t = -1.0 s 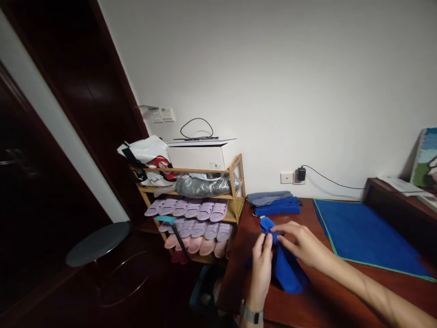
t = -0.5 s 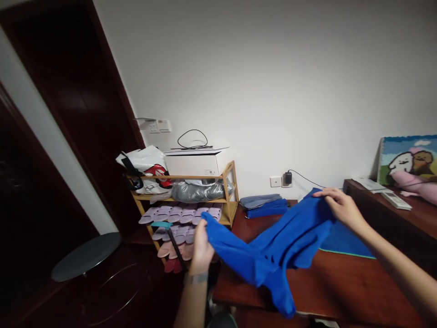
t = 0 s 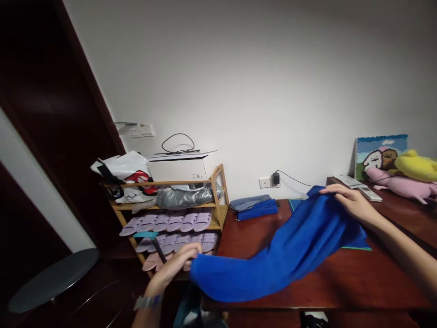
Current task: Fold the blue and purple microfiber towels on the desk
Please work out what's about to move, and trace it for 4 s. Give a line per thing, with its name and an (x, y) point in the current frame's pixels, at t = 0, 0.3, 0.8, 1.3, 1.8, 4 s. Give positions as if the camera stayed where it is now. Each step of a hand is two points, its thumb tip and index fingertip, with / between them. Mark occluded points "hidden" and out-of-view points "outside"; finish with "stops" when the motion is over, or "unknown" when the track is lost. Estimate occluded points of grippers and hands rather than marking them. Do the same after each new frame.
blue microfiber towel: (287, 253) (301, 256) (280, 257) (287, 239) (288, 246) (298, 223)
left hand: (197, 239)/(190, 241) (279, 223)/(277, 205) (289, 182)/(295, 173) (295, 169)/(296, 170) (308, 168)/(302, 168) (217, 189)/(215, 198)
right hand: (330, 194)/(322, 194) (294, 202)/(292, 212) (289, 211)/(293, 202) (300, 206)/(297, 204) (303, 200)/(302, 198) (369, 190)/(373, 192)

